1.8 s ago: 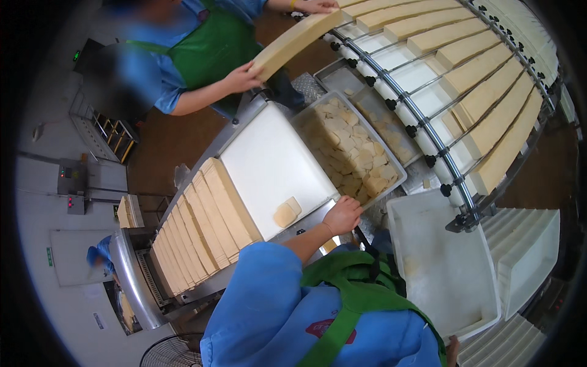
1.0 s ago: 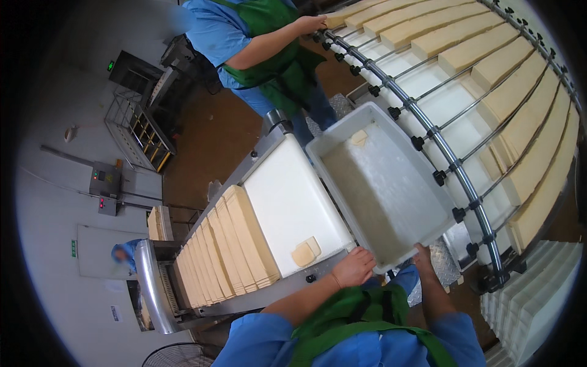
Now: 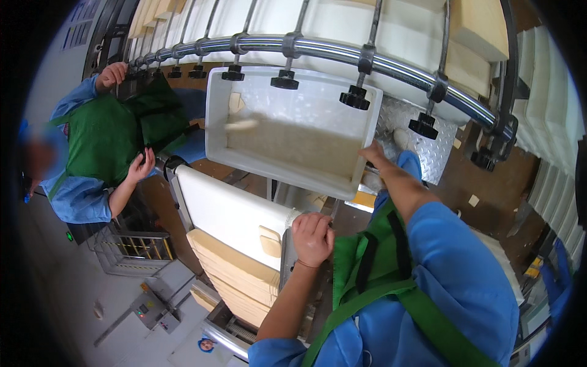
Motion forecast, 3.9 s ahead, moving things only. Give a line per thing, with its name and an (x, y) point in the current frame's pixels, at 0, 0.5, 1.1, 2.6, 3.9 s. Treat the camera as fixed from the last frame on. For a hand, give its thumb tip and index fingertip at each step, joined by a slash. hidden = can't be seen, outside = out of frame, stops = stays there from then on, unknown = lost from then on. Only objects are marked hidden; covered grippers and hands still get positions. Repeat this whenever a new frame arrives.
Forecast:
white plastic bin: (292, 128) (264, 119) stops
long stack of dough strips: (234, 268) (234, 268) (234, 268) (226, 235) (210, 18)
left hand: (327, 228)/(330, 221) (336, 213)/(333, 207) (313, 271)/(301, 277) (291, 261)/(262, 261) (197, 112)/(178, 96)
right hand: (354, 152)/(365, 144) (396, 175)/(399, 174) (354, 183)/(343, 171) (212, 199)/(197, 184) outside

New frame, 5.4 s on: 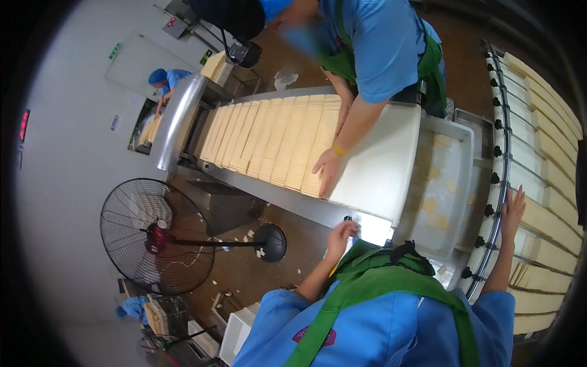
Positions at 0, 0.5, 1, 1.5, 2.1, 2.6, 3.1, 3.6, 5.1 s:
long stack of dough strips: (305, 145) (305, 145) (312, 144) (319, 146) (348, 159) (399, 160) (489, 153) (529, 182) (545, 183)
left hand: (349, 228)/(353, 224) (300, 191)/(286, 184) (309, 191)/(292, 180) (313, 192)/(296, 179) (311, 198)/(303, 170) (354, 177)/(346, 146) (461, 134)/(464, 116) (486, 160)/(495, 135) (385, 240)/(389, 219)
right hand: (508, 204)/(511, 190) (422, 216)/(420, 208) (317, 150)/(306, 133) (322, 113)/(323, 102) (371, 140)/(384, 124) (423, 178)/(446, 149) (518, 168)/(531, 167) (492, 156)/(511, 159) (510, 267)/(531, 266)

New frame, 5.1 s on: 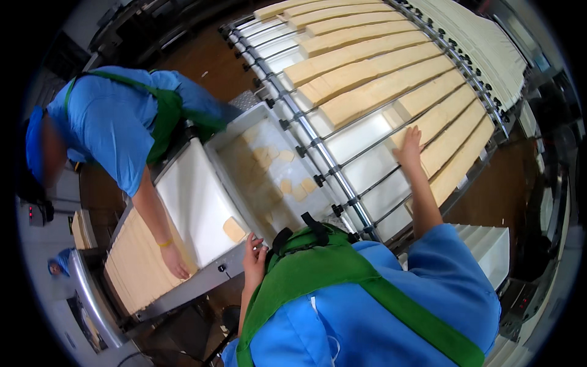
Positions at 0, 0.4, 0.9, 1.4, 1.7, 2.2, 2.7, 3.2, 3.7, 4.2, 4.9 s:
long stack of dough strips: (156, 243) (156, 243) (158, 236) (151, 235) (155, 230) (187, 224) (266, 171) (345, 141) (377, 118) (401, 110) (379, 124)
left hand: (264, 248)/(252, 233) (238, 255)/(233, 250) (197, 260)/(183, 267) (199, 260)/(183, 264) (203, 261)/(184, 262) (205, 257)/(182, 245) (242, 211)/(218, 186) (293, 172)/(284, 145) (321, 164)/(308, 138) (273, 209)/(266, 199) (205, 276)/(198, 276)
right hand: (394, 150)/(412, 128) (384, 134)/(391, 114) (255, 226)/(240, 214) (166, 203)/(154, 190) (162, 196)/(157, 185) (227, 209)/(219, 175) (319, 163)/(327, 121) (369, 111)/(384, 116) (335, 145)/(345, 122) (346, 147)/(338, 141) (315, 171)/(309, 164)

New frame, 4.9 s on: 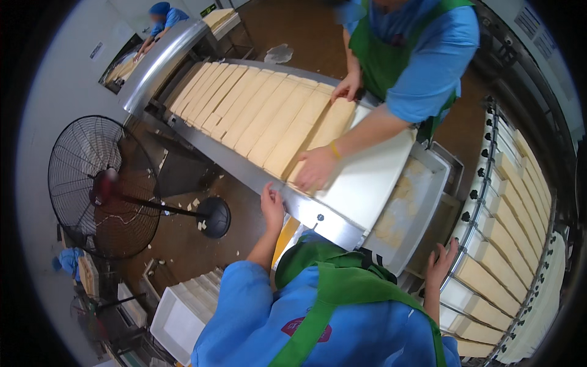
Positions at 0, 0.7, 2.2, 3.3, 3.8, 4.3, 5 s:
long stack of dough strips: (298, 131) (301, 121) (443, 263) (496, 298) (498, 261) (492, 278) (492, 278)
long stack of dough strips: hidden hidden hidden hidden hidden (298, 132) (310, 129)
left hand: (278, 192)/(273, 184) (291, 181)/(272, 162) (366, 232)/(385, 201) (416, 263)/(435, 238) (354, 239)/(354, 214) (305, 203)/(302, 193) (298, 181)/(283, 165)
right hand: (433, 253)/(437, 246) (336, 154)/(338, 128) (427, 271)/(458, 259) (450, 269)/(475, 267) (466, 234)/(484, 238) (437, 250)/(451, 240) (340, 189)/(340, 163)

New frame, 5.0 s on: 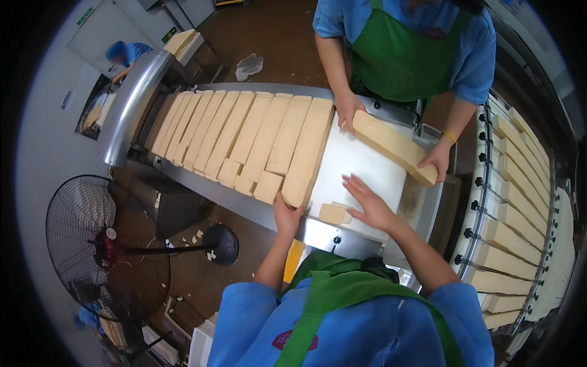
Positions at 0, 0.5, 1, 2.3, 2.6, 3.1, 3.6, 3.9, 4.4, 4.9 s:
long stack of dough strips: (307, 152) (308, 152) (356, 182) (466, 306) (472, 303) (502, 291) (495, 291) (495, 291) (495, 291) hidden
left hand: (304, 205)/(285, 192) (306, 213)/(282, 193) (306, 219)/(299, 186) (433, 301)/(450, 281) (440, 300)/(458, 284) (386, 237)/(384, 223) (291, 224)/(289, 216) (271, 213)/(262, 207) (277, 201)/(254, 191) (283, 202)/(261, 189)
right hand: (352, 209)/(346, 183) (321, 120)/(322, 105) (378, 170)/(396, 157) (479, 294)/(483, 286) (490, 290)/(497, 297) (463, 257)/(482, 249) (451, 252)/(464, 240) (453, 253)/(464, 241) (427, 246)/(430, 235) (304, 181)/(299, 155)

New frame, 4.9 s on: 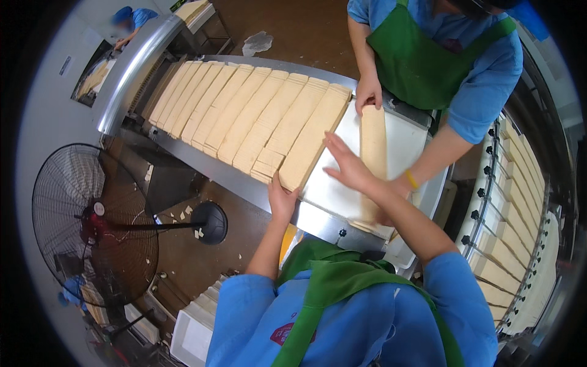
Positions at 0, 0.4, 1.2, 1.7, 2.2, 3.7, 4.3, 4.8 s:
long stack of dough strips: (315, 138) (315, 137) (362, 190) (451, 306) (441, 335) (469, 336) (469, 336) hidden
left hand: (298, 188)/(277, 171) (308, 193)/(283, 173) (317, 198)/(312, 165) (387, 273)/(407, 247) (404, 321)/(426, 306) (365, 232)/(364, 222) (302, 193)/(280, 179) (307, 193)/(287, 174)
right hand: (328, 170)/(327, 143) (335, 109)/(340, 90) (382, 216)/(410, 187) (433, 306)/(465, 294) (457, 309)/(453, 315) (438, 280)/(450, 270) (393, 254)/(394, 240) (349, 188)/(344, 164)

